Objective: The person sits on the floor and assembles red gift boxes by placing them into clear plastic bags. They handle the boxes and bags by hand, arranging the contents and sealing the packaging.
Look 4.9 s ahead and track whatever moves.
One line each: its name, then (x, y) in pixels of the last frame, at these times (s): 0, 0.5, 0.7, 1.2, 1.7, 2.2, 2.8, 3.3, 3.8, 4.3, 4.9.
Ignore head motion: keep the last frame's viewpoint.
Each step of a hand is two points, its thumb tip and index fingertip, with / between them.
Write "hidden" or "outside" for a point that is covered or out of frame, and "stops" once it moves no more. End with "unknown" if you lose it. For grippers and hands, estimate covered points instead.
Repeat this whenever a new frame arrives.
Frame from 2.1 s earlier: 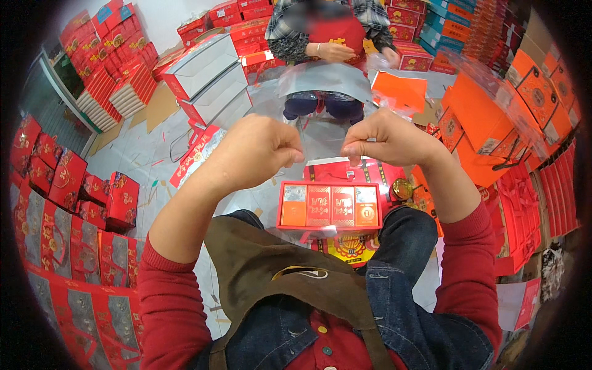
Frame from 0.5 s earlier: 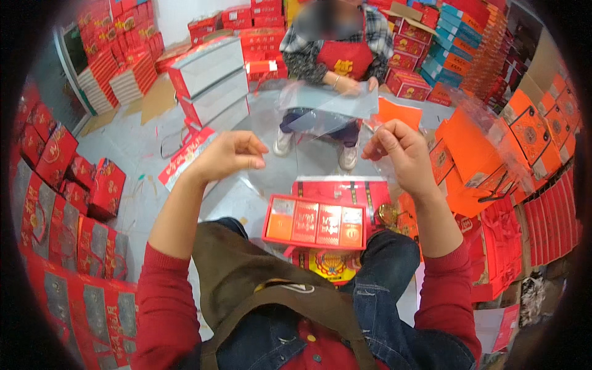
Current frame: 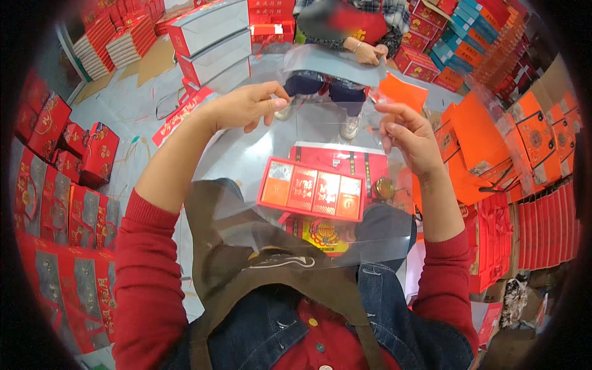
clear plastic cover sheet: (310, 190) (306, 219) (312, 233) (310, 233) (303, 226) (295, 225) (302, 232) (305, 226) (313, 218) (314, 203) (311, 200)
left hand: (281, 105)/(281, 108) (278, 184)/(289, 150) (279, 210)/(293, 179) (285, 203)/(290, 200) (260, 192)/(272, 152) (264, 185)/(263, 178) (247, 176)/(242, 181) (244, 172)/(237, 175) (248, 164)/(241, 168) (270, 156)/(267, 158) (276, 166)/(269, 165)
right hand: (388, 125)/(378, 105) (381, 175)/(382, 146) (383, 191)/(381, 167) (357, 185)/(355, 161) (323, 189)/(326, 184) (325, 187)/(325, 183) (319, 179)/(324, 188) (353, 180)/(351, 183) (377, 174)/(374, 179) (363, 178)/(365, 172) (357, 189)/(362, 188)

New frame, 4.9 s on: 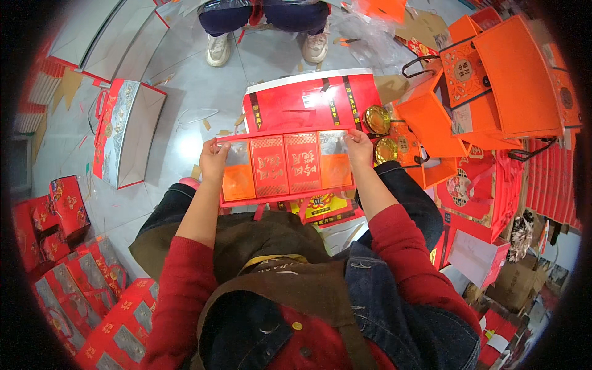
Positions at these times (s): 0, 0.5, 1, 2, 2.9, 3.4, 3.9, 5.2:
left hand: (227, 143)/(220, 141) (233, 141)/(211, 142) (230, 144)/(216, 144) (224, 147)/(214, 144) (223, 174)/(212, 160) (225, 176)/(215, 161) stops
right hand: (344, 135)/(349, 130) (348, 132)/(354, 130) (346, 130)/(352, 129) (345, 150)/(349, 154) (347, 154)/(336, 172) (351, 153)/(348, 159) (353, 152)/(354, 158) (351, 149)/(353, 145)

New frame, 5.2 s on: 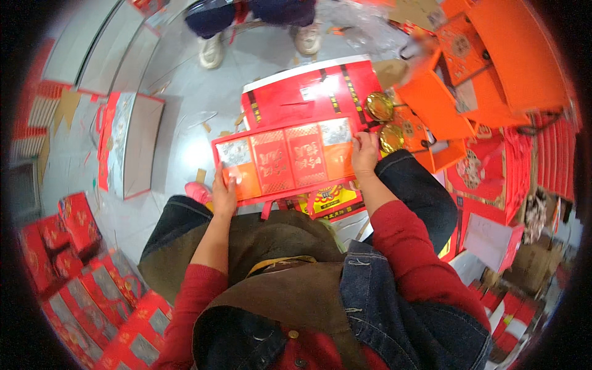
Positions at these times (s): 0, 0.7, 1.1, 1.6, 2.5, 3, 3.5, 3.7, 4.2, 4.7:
clear plastic cover sheet: (287, 160) (277, 162) (267, 172) (271, 170) (281, 162) (277, 164) (276, 163) (275, 167) stops
red gift box with inner packs: (287, 159) (277, 162) (267, 172) (269, 171) (278, 162) (275, 164) (274, 164) (272, 168) stops
left hand: (231, 178)/(220, 163) (244, 195)/(244, 206) (254, 187)/(249, 178) (245, 187)/(238, 181) (239, 174)/(236, 173) (238, 177)/(233, 174) (240, 179)/(236, 175) (238, 177)/(235, 174) (237, 177)/(236, 176) (239, 182)/(233, 186)
right hand: (355, 139)/(358, 136) (234, 167)/(245, 161) (237, 153)/(251, 148) (238, 148)/(249, 144) (246, 140)/(252, 130) (234, 131)/(238, 121) stops

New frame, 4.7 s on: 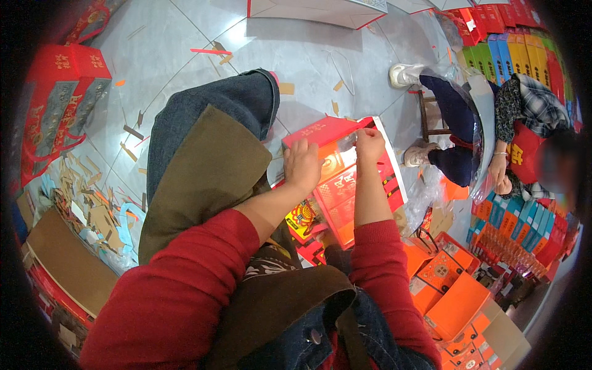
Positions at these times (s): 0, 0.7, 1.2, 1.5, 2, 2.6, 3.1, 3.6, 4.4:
left hand: (322, 161)/(315, 154) (321, 162)/(316, 154) (325, 166)/(315, 152) (308, 168)/(304, 174) (319, 166)/(316, 166) (317, 163)/(314, 167) (311, 161)/(309, 169) (308, 164)/(306, 169) (314, 161)/(302, 162)
right hand: (359, 130)/(362, 131) (360, 130)/(360, 136) (358, 132)/(361, 136) (360, 129)/(363, 134) (360, 128)/(363, 133) (339, 141)/(344, 153) (342, 143)/(341, 156) (344, 142)/(346, 153) (345, 139)/(346, 149)

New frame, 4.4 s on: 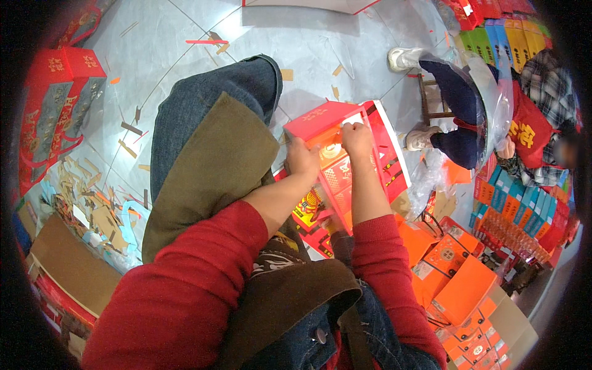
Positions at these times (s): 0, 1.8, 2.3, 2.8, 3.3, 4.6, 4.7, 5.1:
left hand: (317, 146)/(305, 147) (313, 148)/(311, 140) (306, 140)/(304, 134) (318, 114)/(311, 103) (322, 114)/(329, 102) (319, 112)/(316, 102) (313, 111)/(308, 98) (304, 133)/(313, 119)
right hand: (347, 122)/(349, 133) (360, 112)/(366, 110) (340, 158)/(354, 153) (328, 208)/(336, 204) (368, 151)/(383, 143) (358, 214)/(365, 212) (356, 230)/(360, 230) (344, 223)/(355, 222)

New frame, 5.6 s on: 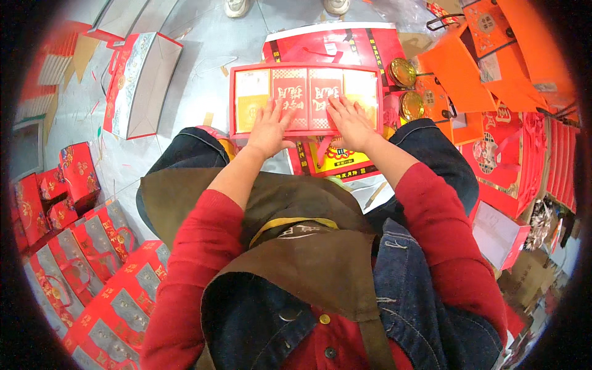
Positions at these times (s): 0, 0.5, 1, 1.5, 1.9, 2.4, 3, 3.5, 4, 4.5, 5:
left hand: (290, 142)/(293, 109) (289, 129)/(293, 110) (281, 125)/(292, 111) (279, 125)/(291, 110) (281, 127)/(291, 111) (288, 129)/(292, 111) (284, 127)/(292, 111) (285, 127)/(292, 111) (282, 136)/(285, 109) (260, 130)/(267, 107) (253, 135)/(258, 111)
right hand: (336, 142)/(331, 106) (336, 131)/(330, 108) (347, 133)/(339, 112) (377, 133)/(365, 112) (373, 136)/(366, 113) (376, 132)/(367, 107) (390, 129)/(378, 107) (382, 130)/(372, 110) (368, 132)/(369, 108) (364, 127)/(357, 105) (365, 129)/(359, 106)

